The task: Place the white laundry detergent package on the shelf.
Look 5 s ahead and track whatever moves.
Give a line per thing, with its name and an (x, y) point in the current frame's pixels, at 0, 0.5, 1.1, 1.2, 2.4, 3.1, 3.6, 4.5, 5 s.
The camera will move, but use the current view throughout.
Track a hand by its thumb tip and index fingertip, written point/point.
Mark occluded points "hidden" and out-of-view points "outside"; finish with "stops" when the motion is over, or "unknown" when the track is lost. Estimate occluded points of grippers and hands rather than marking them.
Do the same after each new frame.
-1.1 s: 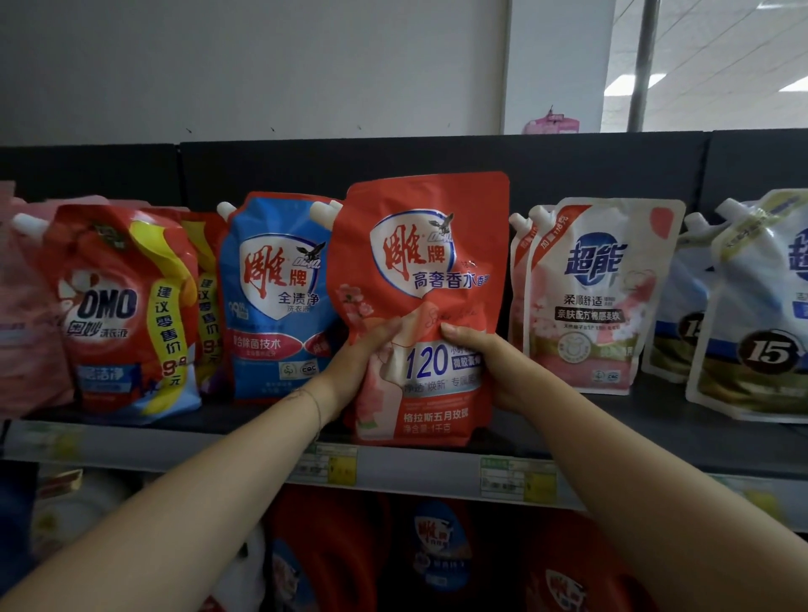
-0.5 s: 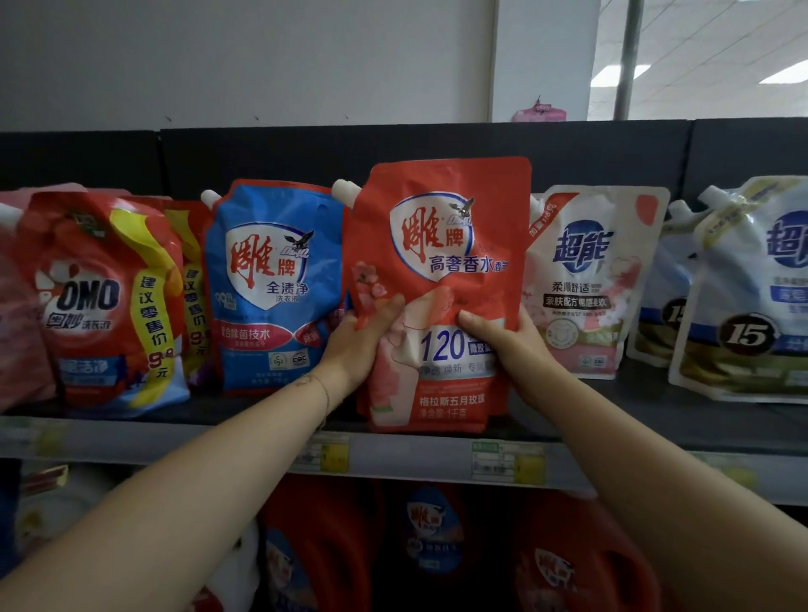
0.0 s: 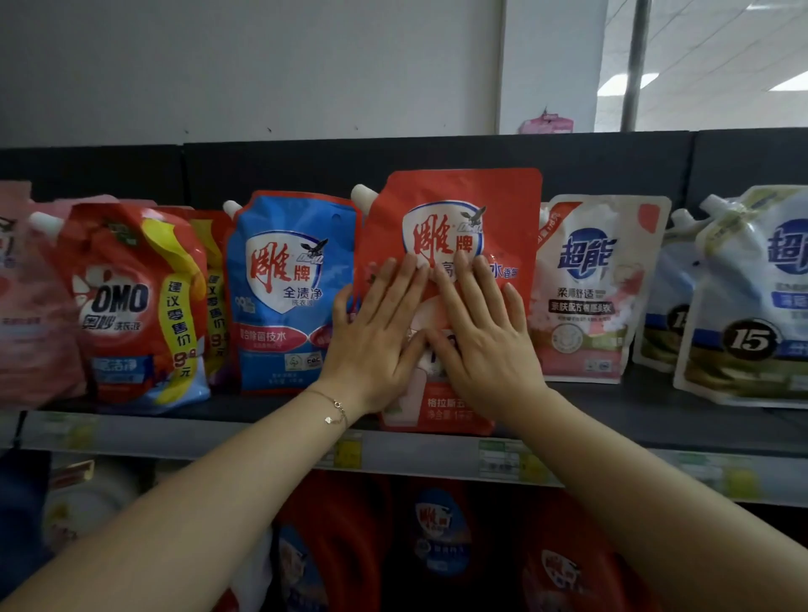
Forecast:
red Diao detergent pouch: (444, 300) (460, 310) stops
red OMO detergent pouch: (133, 307) (133, 307) (133, 307) (133, 307) (133, 307) (137, 308) (150, 305) (179, 305) (153, 304)
left hand: (423, 325)/(416, 265) (272, 320)/(230, 276) (274, 326)/(239, 283) (274, 326)/(236, 285) (274, 360)/(278, 331) (107, 344)/(110, 324) (86, 320)/(85, 274) (119, 329)/(112, 270) (20, 367)/(53, 345)
right hand: (433, 324)/(443, 265) (285, 377)/(265, 339) (286, 339)/(358, 292) (286, 342)/(357, 291) (287, 350)/(299, 349) (162, 336)/(173, 322) (67, 316)/(86, 270) (102, 318)/(136, 272) (80, 352)/(99, 330)

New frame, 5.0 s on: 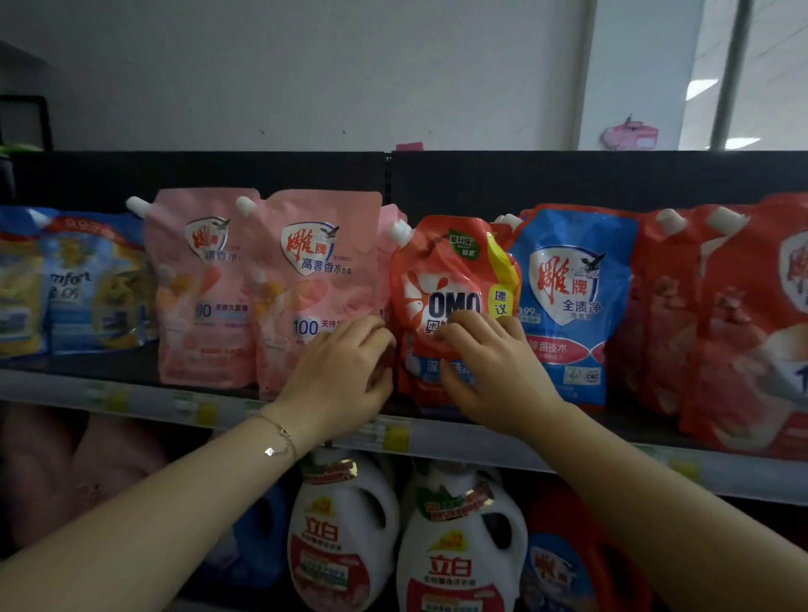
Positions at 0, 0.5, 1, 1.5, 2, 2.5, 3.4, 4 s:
pink Diao detergent pouch: (318, 297) (318, 297) (320, 298) (319, 295) (339, 292) stops
pink Diao detergent pouch: (205, 288) (205, 288) (205, 288) (205, 288) (205, 288) (205, 288) (215, 286) (226, 283)
left hand: (390, 372)/(388, 351) (331, 412)/(328, 370) (274, 398)/(280, 333) (269, 382)/(274, 284) (322, 376)/(305, 281) (329, 371)/(319, 285) (198, 365)/(182, 278) (219, 358)/(195, 269)
right hand: (444, 360)/(441, 338) (393, 375)/(395, 362) (344, 382)/(332, 324) (290, 373)/(291, 279) (314, 380)/(324, 277) (316, 360)/(333, 277) (226, 369)/(223, 270) (243, 340)/(238, 265)

